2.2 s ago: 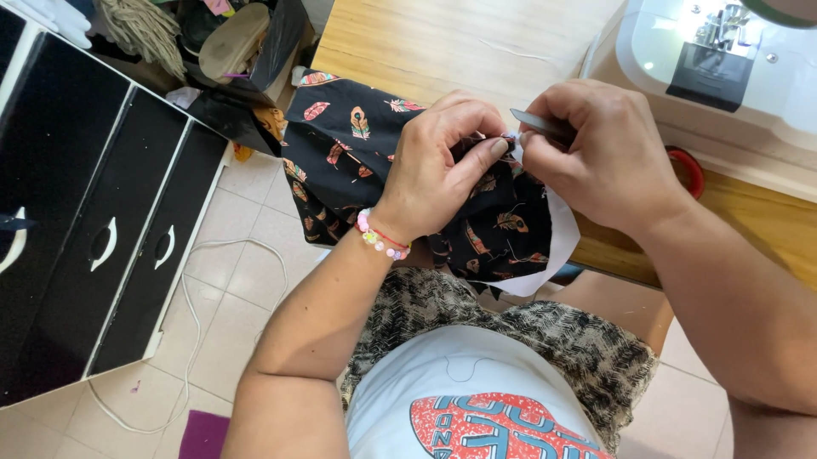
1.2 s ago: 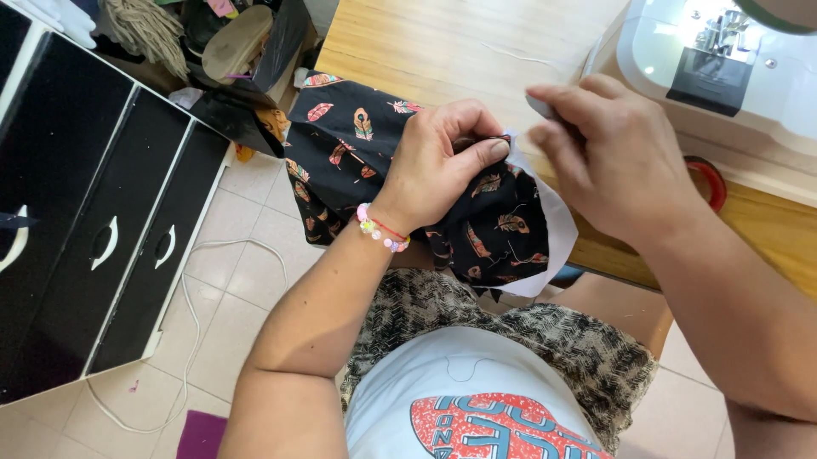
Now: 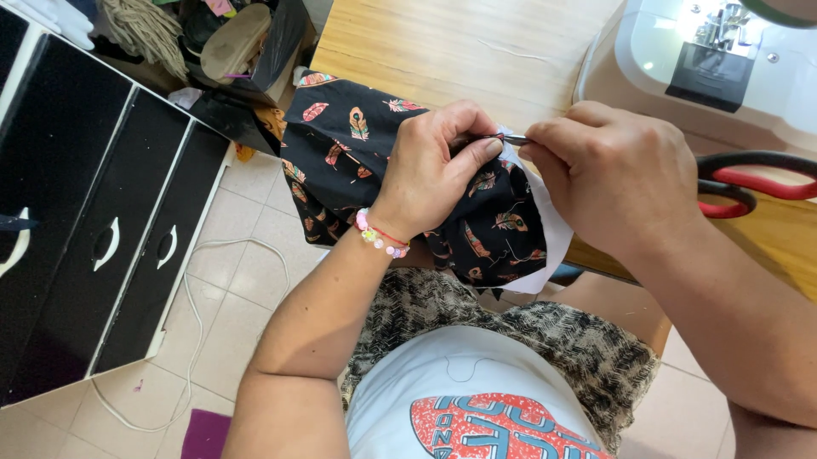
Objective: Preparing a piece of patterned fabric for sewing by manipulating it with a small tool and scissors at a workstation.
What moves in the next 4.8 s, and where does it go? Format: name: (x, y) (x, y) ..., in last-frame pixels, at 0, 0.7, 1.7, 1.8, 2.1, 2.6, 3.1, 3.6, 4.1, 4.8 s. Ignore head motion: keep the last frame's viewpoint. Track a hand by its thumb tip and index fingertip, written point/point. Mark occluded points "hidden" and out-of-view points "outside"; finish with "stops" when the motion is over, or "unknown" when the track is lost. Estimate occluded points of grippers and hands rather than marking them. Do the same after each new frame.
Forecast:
scissors with red and black handles: (677, 168) (664, 179) (614, 146) (611, 149) (612, 149) (688, 160) (675, 163) (675, 166) (673, 170) (662, 173)
left hand: (498, 142)/(490, 146) (497, 143)/(490, 148) (513, 142)/(507, 137) (512, 143)/(509, 137) (513, 147)/(505, 141) (502, 139)/(493, 142) (501, 143)/(495, 145) (500, 146)/(494, 147) stops
right hand: (529, 140)/(533, 143) (550, 144)/(537, 150) (533, 134)/(541, 134) (531, 137)/(536, 135) (531, 135)/(537, 131) (542, 133)/(536, 121) (530, 141)/(545, 145) (530, 145)/(543, 148) (530, 146)/(543, 149) (553, 146)/(541, 156)

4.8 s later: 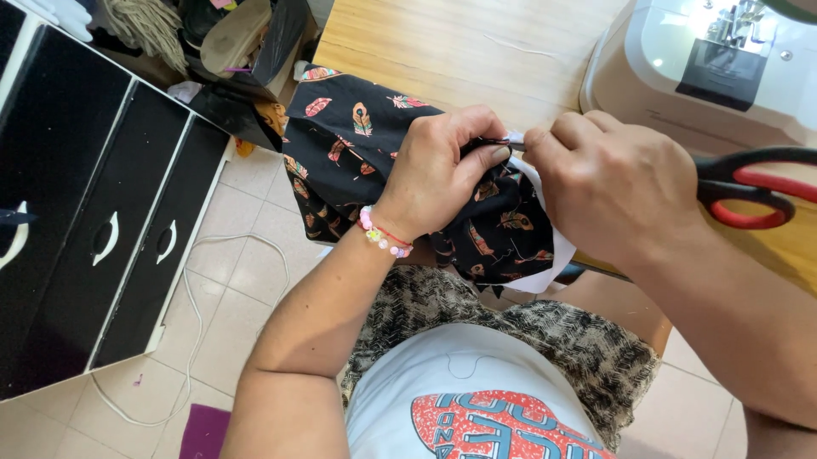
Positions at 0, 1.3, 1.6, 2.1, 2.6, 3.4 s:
black feather-print fabric with white trim: (467, 221) (468, 220) (470, 213) (507, 170) (504, 158) (491, 150)
scissors with red and black handles: (670, 173) (628, 155) (623, 168) (690, 214) outside outside
left hand: (507, 149)/(501, 150) (510, 140)/(514, 140) (507, 127)/(505, 132) (517, 8)/(489, 38) (598, 19)/(566, 22) (548, 134)/(538, 107)
right hand: (559, 145)/(547, 155) (555, 135)/(560, 114) (536, 168)/(567, 166) (657, 246)/(607, 208) (755, 261)/(766, 259) (767, 279)/(795, 233)

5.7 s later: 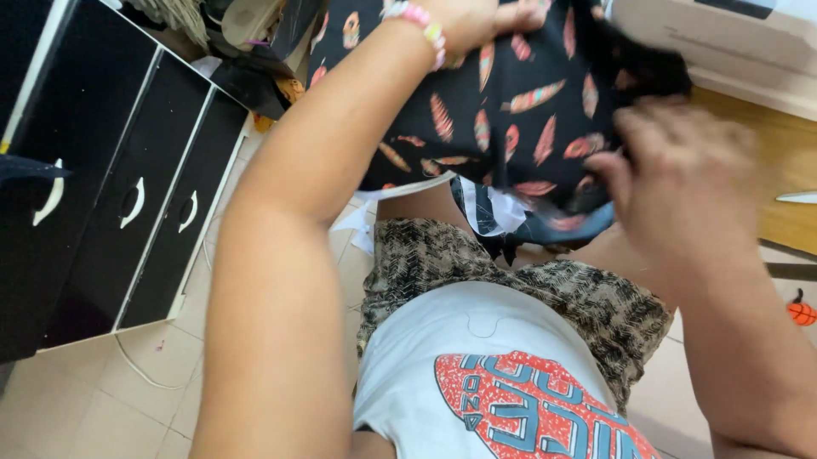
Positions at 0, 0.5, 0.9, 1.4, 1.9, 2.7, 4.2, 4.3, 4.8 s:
black feather-print fabric with white trim: (504, 102) (489, 87) (475, 73) (456, 54) (460, 61) (485, 59) (479, 55) (482, 50) (487, 41)
right hand: (590, 159)/(620, 115) (522, 195)/(527, 133) (558, 189)/(570, 131) (546, 197)/(559, 140) (596, 200)/(637, 129) (593, 207)/(685, 112) (637, 134)/(629, 130) (642, 129)/(637, 122) (660, 121)/(689, 131)

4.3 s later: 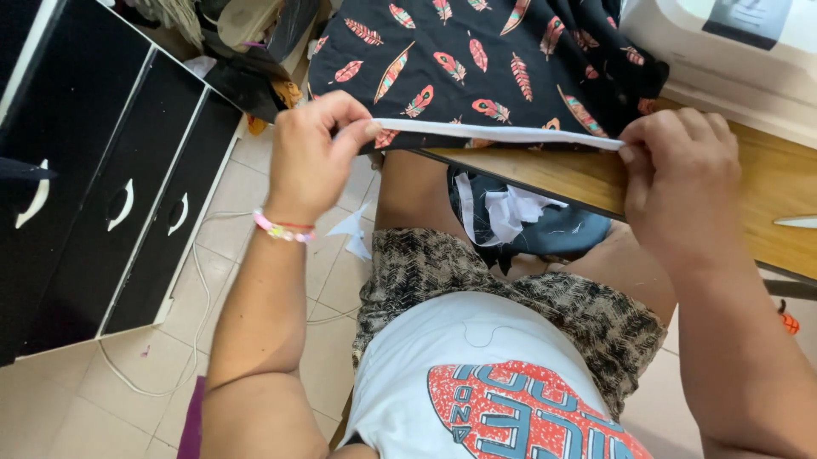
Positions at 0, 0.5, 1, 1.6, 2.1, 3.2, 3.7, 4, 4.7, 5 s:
black feather-print fabric with white trim: (483, 66) (487, 57) (477, 53) (478, 51) (482, 50) (494, 68) (496, 66) (493, 66) (486, 88) (488, 87)
left hand: (379, 124)/(370, 135) (314, 107)/(315, 108) (297, 102)/(307, 98) (292, 110)/(316, 101) (279, 105)/(289, 106) (532, 187)/(561, 187) (508, 166)/(530, 165) (450, 158)/(457, 164) (416, 178)/(429, 176) (456, 178)/(457, 159)
right hand: (636, 148)/(632, 142) (653, 140)/(681, 151) (709, 143)/(704, 138) (706, 140)/(704, 133) (707, 145)/(704, 134) (711, 155)/(691, 139) (706, 153)/(688, 140) (700, 156)/(688, 141) (701, 141)/(696, 143) (706, 152)/(701, 145)

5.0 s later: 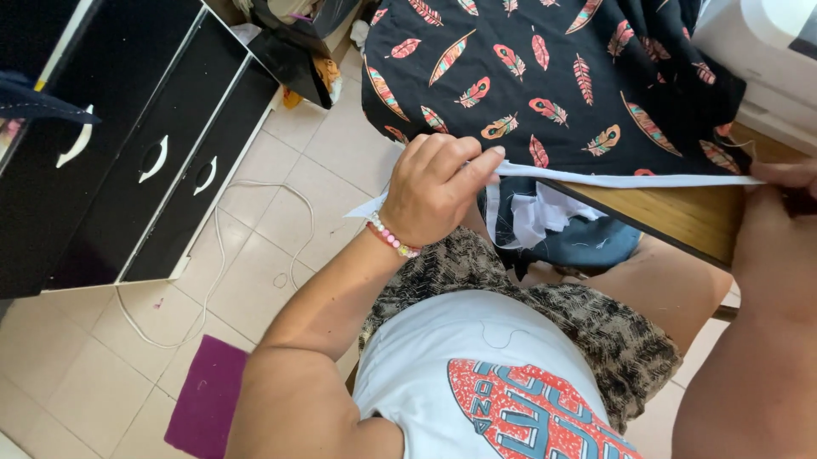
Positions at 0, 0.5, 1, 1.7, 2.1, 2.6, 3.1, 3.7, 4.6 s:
black feather-print fabric with white trim: (543, 83) (542, 78) (543, 76) (544, 74) (546, 75) (549, 67) (548, 67) (545, 82) (538, 80)
left hand: (498, 171)/(503, 151) (489, 166)/(498, 162) (492, 165)/(503, 153) (475, 149)/(492, 137) (491, 165)/(499, 160) (426, 138)/(437, 139) (355, 124)/(374, 121) (408, 247)/(422, 250) (631, 264)/(668, 182)
right hand: (762, 179)/(758, 172) (764, 192)/(756, 173) (762, 188)/(756, 172) (759, 181)/(753, 173) (771, 192)/(758, 165) (767, 188)/(757, 166) (771, 187)/(757, 169) (788, 185)/(773, 161) outside

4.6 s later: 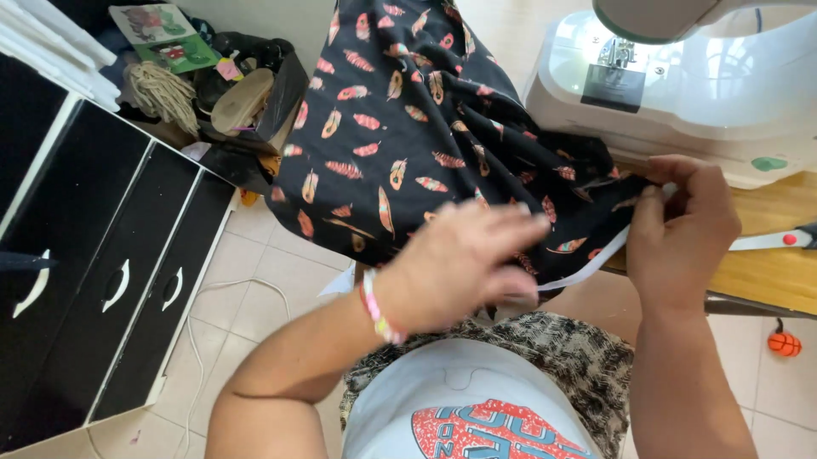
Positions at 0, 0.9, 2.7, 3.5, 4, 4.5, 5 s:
black feather-print fabric with white trim: (428, 153) (498, 194) hidden (464, 141) (467, 174) (465, 167) (454, 154)
left hand: (532, 288)/(540, 214) (393, 67)/(364, 28) unknown
right hand: (660, 193)/(656, 167) (759, 277)/(742, 255) unknown

